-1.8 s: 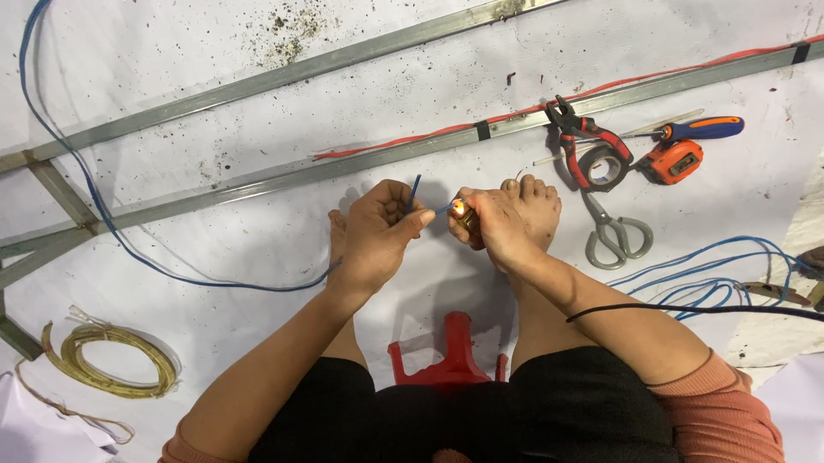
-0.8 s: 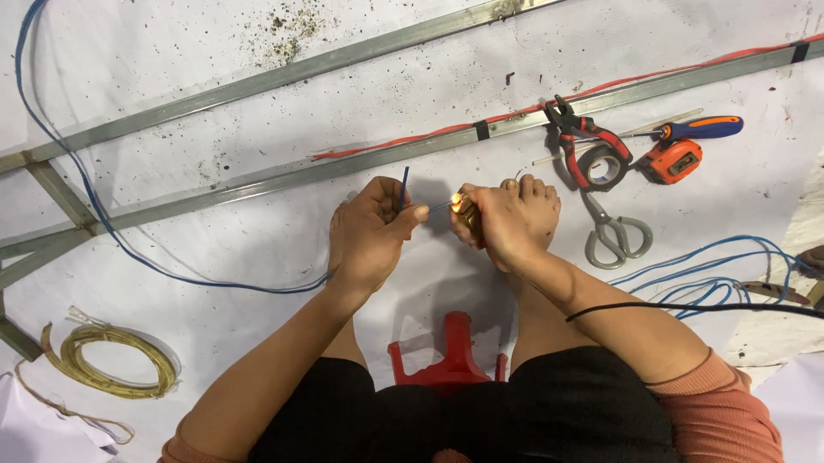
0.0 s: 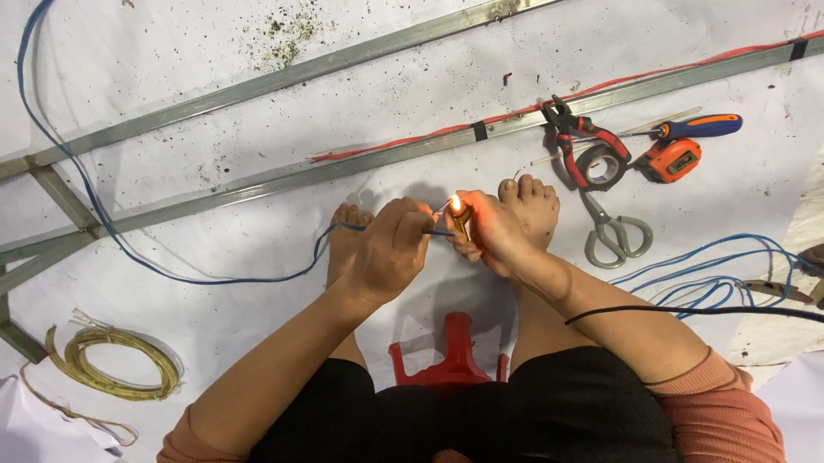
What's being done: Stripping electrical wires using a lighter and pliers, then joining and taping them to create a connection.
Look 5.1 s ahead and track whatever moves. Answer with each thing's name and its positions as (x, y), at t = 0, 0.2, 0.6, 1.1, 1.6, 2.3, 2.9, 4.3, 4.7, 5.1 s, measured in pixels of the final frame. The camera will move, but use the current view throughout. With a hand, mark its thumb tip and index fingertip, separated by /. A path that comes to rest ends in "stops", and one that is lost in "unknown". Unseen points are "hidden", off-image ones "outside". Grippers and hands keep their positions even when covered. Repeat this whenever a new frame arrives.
blue two-core wire: (129, 253) (130, 254) (132, 256) (146, 256) (160, 246) (162, 252) (140, 249) (126, 255) stops
yellow lighter: (461, 223) (462, 225) (465, 200) (479, 211) stops
red and black pliers: (573, 131) (573, 131) (573, 131) (572, 132) (573, 140) (497, 196) (480, 211) (465, 214) (474, 221) (504, 180)
left hand: (423, 207)/(427, 233) (428, 209)/(431, 234) (426, 205)/(421, 211) (408, 184)/(405, 186) (419, 179)/(422, 185) (429, 182)/(434, 188) (435, 205)/(437, 218) (468, 224)/(445, 211) (458, 213)/(436, 216) (443, 196)/(437, 188)
right hand: (454, 197)/(449, 224) (452, 200)/(448, 225) (478, 209)/(510, 194) (564, 171)/(580, 164) (567, 168)/(573, 162) (482, 241)/(463, 209) (472, 237)/(456, 222) (476, 254)/(457, 247) (472, 268)/(451, 260) (500, 240)/(475, 186)

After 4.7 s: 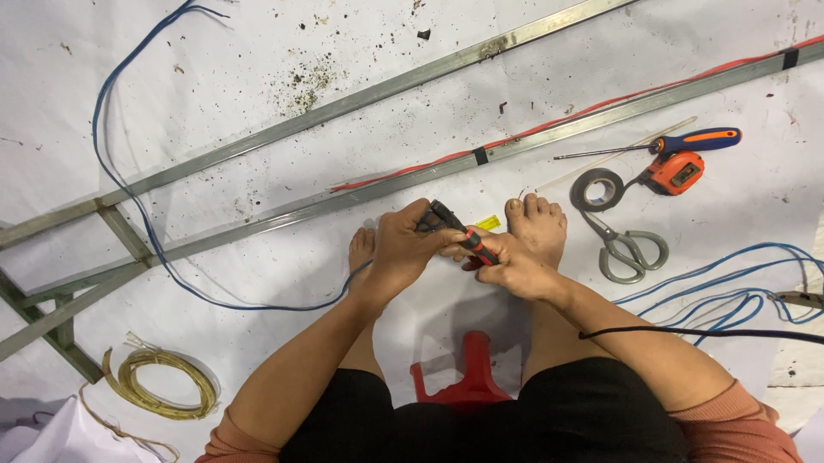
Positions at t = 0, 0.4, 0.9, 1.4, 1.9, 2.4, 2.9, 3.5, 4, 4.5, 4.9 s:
yellow lighter: (484, 225) (484, 225) (484, 225) (484, 225) (476, 215) (465, 217) (471, 227) (479, 230) stops
red and black pliers: (465, 234) (495, 196) (524, 172) (546, 156) stops
left hand: (459, 230)/(439, 233) (443, 214)/(438, 208) (430, 208)/(439, 195) (425, 204)/(421, 199) (436, 231)/(438, 227) (432, 232)/(433, 225) (445, 233)/(445, 227) (453, 242)/(453, 239) stops
right hand: (472, 279)/(451, 273) (499, 253)/(472, 203) (532, 207)/(529, 179) (496, 216)/(487, 199) (473, 229)/(471, 211) (464, 206)/(458, 219) (477, 216)/(516, 217) (478, 210)/(511, 223) (476, 215)/(507, 225) (476, 214)/(502, 226) (474, 212)/(497, 226)

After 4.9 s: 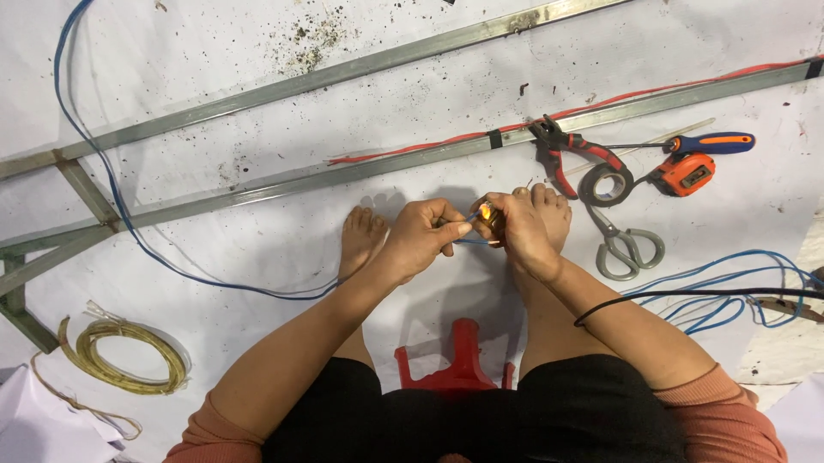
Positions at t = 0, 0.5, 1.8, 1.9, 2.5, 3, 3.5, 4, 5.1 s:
yellow lighter: (493, 223) (491, 223) (493, 222) (495, 222) (494, 223) (491, 227) (485, 196) stops
red and black pliers: (561, 145) (561, 145) (561, 145) (561, 145) (561, 145) (561, 145) (561, 145) (560, 143) (488, 215)
left hand: (464, 227)/(465, 223) (466, 228)/(466, 224) (460, 226)/(460, 224) (461, 225)/(461, 223) (461, 227)/(461, 223) (462, 227)/(461, 227) (461, 223)/(460, 226) (443, 202)/(444, 209) (451, 213)/(454, 223)
right hand: (484, 199)/(506, 215) (488, 201)/(507, 216) (491, 210)/(513, 212) (491, 210)/(514, 211) (491, 214)/(515, 211) (492, 220)/(517, 212) (498, 203)/(517, 204) (549, 169)/(568, 162) (496, 246)/(468, 211)

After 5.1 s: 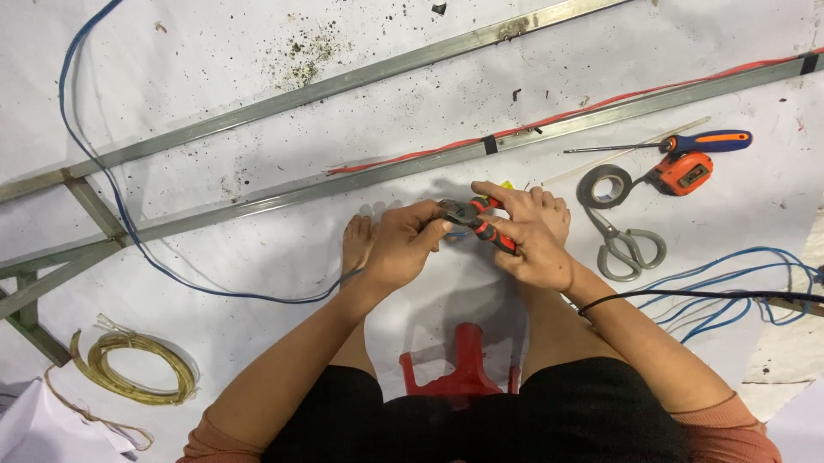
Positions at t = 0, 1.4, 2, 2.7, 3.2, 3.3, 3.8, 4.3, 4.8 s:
blue two-core wire: (147, 256) (140, 261) (76, 295) (85, 297) (102, 285) (103, 281) (99, 272) (112, 272) (114, 269)
red and black pliers: (482, 220) (600, 140) stops
red two-core wire: (528, 127) (528, 127) (528, 127) (514, 124) (494, 133) (493, 134) (494, 133) (489, 132) (499, 131)
left hand: (447, 218)/(450, 229) (428, 204)/(429, 200) (298, 219)/(309, 215) (289, 218)/(288, 199) (322, 195)/(320, 172) (330, 192)/(333, 169) (332, 181)/(336, 171) (367, 169)/(364, 165) (373, 159)/(378, 156)
right hand: (493, 250)/(463, 216) (588, 190)/(594, 160) (500, 146)/(487, 127) (345, 175)/(347, 169) (355, 180)/(361, 177) (362, 176)/(368, 175) (363, 174)/(365, 172) (361, 175)/(368, 169) (376, 171)/(384, 167)

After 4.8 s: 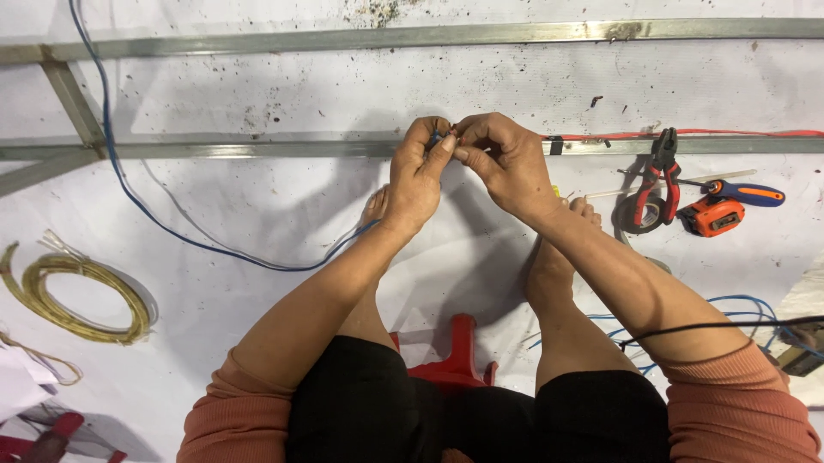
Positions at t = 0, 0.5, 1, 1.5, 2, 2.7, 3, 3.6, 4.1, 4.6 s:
blue two-core wire: (129, 193) (138, 184) (137, 183) (134, 186) (134, 184) (133, 186) (132, 186) (138, 185) stops
red and black pliers: (662, 172) (662, 172) (662, 172) (662, 172) (662, 172) (662, 172) (662, 172) (662, 172) (659, 166) (572, 191)
left hand: (448, 133)/(451, 130) (461, 143)/(462, 136) (474, 161)/(470, 159) (476, 179)/(475, 175) (470, 170)/(471, 162) (473, 187)/(474, 180) (471, 178)/(472, 169) (476, 191)/(478, 189) (474, 174)/(473, 167) (477, 168)/(477, 157)
right hand: (453, 147)/(462, 145) (483, 133)/(478, 128) (493, 126)/(482, 137) (486, 170)/(493, 183) (493, 162)/(496, 154) (487, 186)/(496, 201) (498, 186)/(502, 162) (488, 185)/(492, 207) (625, 190)/(649, 192) (586, 195)/(587, 195)

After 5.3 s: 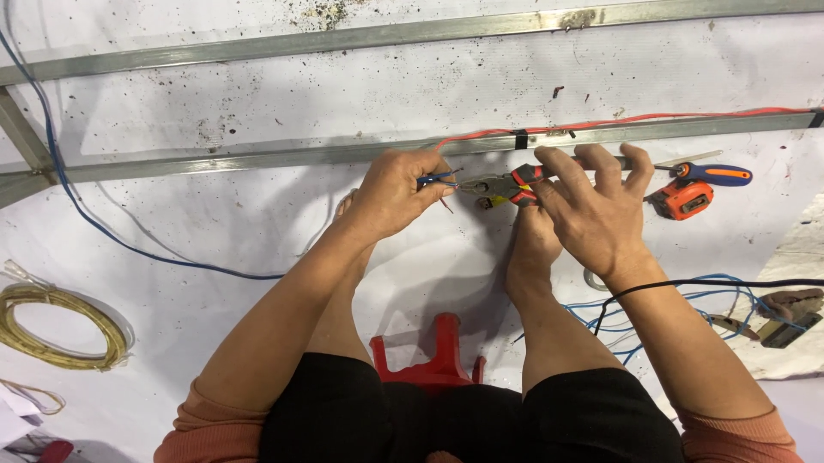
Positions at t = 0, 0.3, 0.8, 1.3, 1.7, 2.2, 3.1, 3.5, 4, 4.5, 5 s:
red and black pliers: (518, 185) (509, 196) (520, 190) (513, 187) (498, 207) (520, 183) (502, 203) (517, 179) (502, 176) (484, 212) (538, 147)
left hand: (446, 188)/(450, 180) (443, 190)/(443, 188) (440, 180)/(442, 173) (442, 180)/(444, 168) (446, 180)/(445, 175) (441, 162)/(441, 156) (442, 187)/(441, 184) (432, 166)/(432, 160) (438, 171)/(436, 161) (442, 177)/(439, 174) (435, 156)/(438, 149)
right hand: (558, 174)/(542, 183) (528, 211)/(530, 200) (552, 195)/(533, 187) (549, 188)/(533, 187) (517, 237)/(509, 224) (542, 195)/(537, 182) (533, 224)/(526, 210) (526, 207)/(526, 191) (532, 176)/(533, 184) (498, 255)/(472, 238) (547, 168)/(550, 158)

